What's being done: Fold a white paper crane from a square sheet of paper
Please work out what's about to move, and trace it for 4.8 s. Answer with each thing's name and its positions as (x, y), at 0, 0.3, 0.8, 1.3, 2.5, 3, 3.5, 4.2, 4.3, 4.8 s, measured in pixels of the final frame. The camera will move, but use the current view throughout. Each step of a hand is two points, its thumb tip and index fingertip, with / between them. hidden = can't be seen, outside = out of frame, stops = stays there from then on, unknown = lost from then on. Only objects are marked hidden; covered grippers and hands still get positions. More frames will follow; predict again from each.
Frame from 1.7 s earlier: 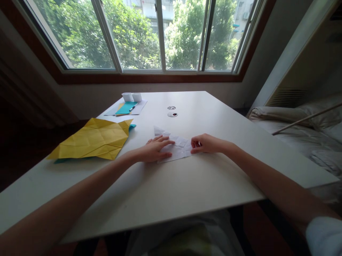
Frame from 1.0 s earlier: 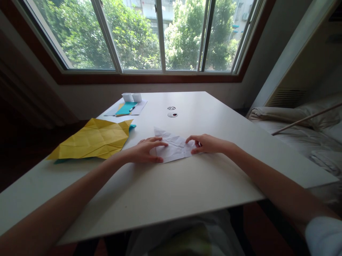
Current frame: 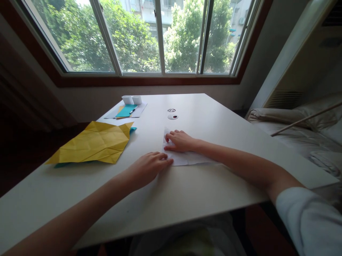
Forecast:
white square sheet of paper: (181, 154) (180, 153) (181, 151) (181, 150) (181, 150) (182, 151) (182, 151) (179, 147) (179, 146) (183, 144)
left hand: (161, 164)/(173, 163) (161, 164)/(172, 163) (162, 164)/(173, 163) (163, 164)/(173, 163) (163, 164)/(173, 164) (163, 164)/(174, 164) (164, 164)/(174, 164) (166, 157)/(169, 153) (164, 153)/(166, 150) (167, 158)/(177, 150)
right hand: (165, 149)/(167, 142) (160, 143)/(164, 136) (162, 133)/(166, 126) (164, 133)/(168, 124) (200, 157)/(194, 139) (214, 165)/(206, 145) (218, 167)/(209, 149) (193, 152)/(191, 153) (193, 147)/(192, 149) (194, 145)/(194, 146)

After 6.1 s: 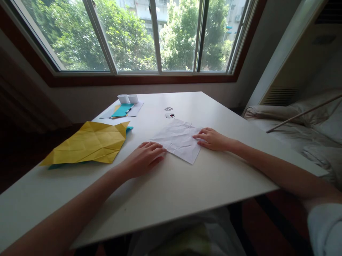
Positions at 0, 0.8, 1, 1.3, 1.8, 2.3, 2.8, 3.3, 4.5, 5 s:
white square sheet of paper: (180, 140) (179, 147) (179, 148) (177, 148) (178, 148) (178, 146) (178, 143) (179, 144) (179, 152) (179, 152)
left hand: (162, 158)/(168, 153) (156, 152)/(161, 147) (153, 150)/(156, 144) (152, 149)/(153, 138) (151, 148)/(149, 145) (150, 147)/(146, 149) (146, 146)/(145, 145) (145, 144)/(146, 144) (155, 147)/(152, 145) (142, 145)/(150, 147)
right hand: (198, 143)/(193, 138) (198, 143)/(196, 132) (198, 144)/(198, 132) (200, 144)/(198, 132) (202, 142)/(203, 139) (203, 142)/(206, 141) (205, 139)/(207, 138) (207, 137)/(203, 137) (198, 141)/(196, 140) (196, 143)/(191, 144)

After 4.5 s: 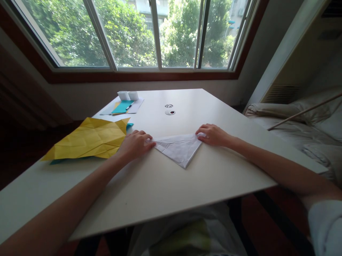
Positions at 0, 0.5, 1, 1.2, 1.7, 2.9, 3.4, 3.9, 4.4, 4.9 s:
left hand: (155, 143)/(152, 141) (142, 141)/(150, 143) (142, 141)/(148, 143) (143, 141)/(148, 143) (146, 143)/(148, 143) (168, 173)/(181, 167) (167, 172)/(184, 171) stops
right hand: (198, 137)/(196, 136) (197, 139)/(191, 140) (176, 139)/(174, 134) (163, 145)/(162, 137) (169, 165)/(164, 154) (192, 175)/(182, 167) (206, 155)/(199, 150) (204, 143)/(198, 138) (169, 154)/(158, 148) (178, 151)/(169, 142)

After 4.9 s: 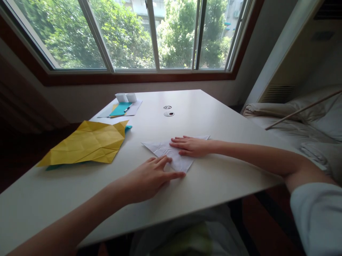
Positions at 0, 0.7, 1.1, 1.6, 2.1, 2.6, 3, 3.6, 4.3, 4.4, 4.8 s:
white square sheet of paper: (178, 153) (181, 151) (185, 152) (187, 144) (183, 150) (178, 149) (178, 149) (177, 148) (172, 138) stops
left hand: (168, 178)/(185, 174) (167, 177)/(185, 173) (169, 163)/(181, 155) (167, 158)/(174, 151) (163, 156)/(166, 153) (164, 149)/(166, 143) (158, 143)/(151, 135) (158, 135)/(155, 131) (158, 134)/(145, 114) (157, 134)/(144, 114) (157, 135)/(156, 127)
right hand: (178, 154)/(169, 145) (207, 149)/(197, 137) (206, 144)/(201, 144) (206, 136)/(203, 124) (204, 148)/(198, 141) (191, 145)/(186, 138) (195, 141)/(193, 132) (194, 143)/(193, 134) (193, 134)/(191, 123) (193, 133)/(192, 121) (196, 129)/(193, 127)

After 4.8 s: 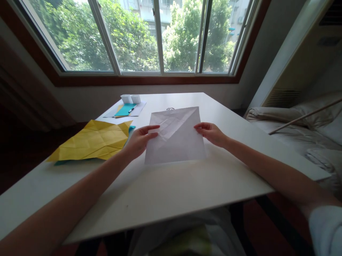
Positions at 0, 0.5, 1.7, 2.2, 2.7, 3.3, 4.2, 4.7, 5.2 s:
white square sheet of paper: (175, 137) (176, 137) (177, 139) (177, 139) (183, 151) (182, 142) (175, 138) (177, 138) (177, 141)
left hand: (160, 135)/(159, 127) (161, 135)/(160, 128) (165, 137)/(164, 131) (165, 138)/(164, 132) (166, 142)/(168, 137) (152, 125)/(159, 127) (165, 138)/(165, 129) (162, 134)/(162, 127) (165, 136)/(163, 129)
right hand: (197, 130)/(195, 128) (196, 133)/(194, 127) (193, 135)/(190, 130) (194, 133)/(190, 128) (204, 119)/(197, 123) (203, 127)/(198, 119) (197, 130)/(196, 115) (197, 130)/(194, 124) (195, 131)/(192, 126)

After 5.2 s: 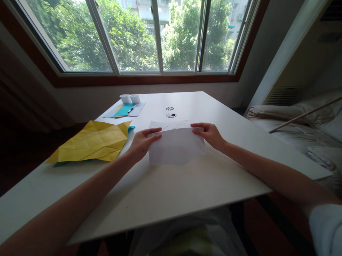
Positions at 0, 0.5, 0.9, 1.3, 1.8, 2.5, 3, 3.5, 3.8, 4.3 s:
white square sheet of paper: (176, 142) (176, 140) (176, 135) (177, 139) (177, 142) (180, 148) (179, 150) (179, 142) (181, 142) (174, 131)
left hand: (164, 136)/(162, 129) (163, 134)/(161, 131) (163, 133)/(161, 130) (163, 134)/(163, 132) (164, 135)/(164, 133) (170, 142)/(170, 141) (169, 138)/(168, 137) unknown
right hand: (194, 131)/(191, 126) (193, 130)/(192, 127) (193, 130)/(191, 124) (192, 131)/(191, 128) (193, 130)/(192, 130) (191, 135)/(188, 134) (191, 133)/(189, 130) (187, 140)/(185, 138) (187, 144)/(184, 139) (186, 140)/(189, 127)

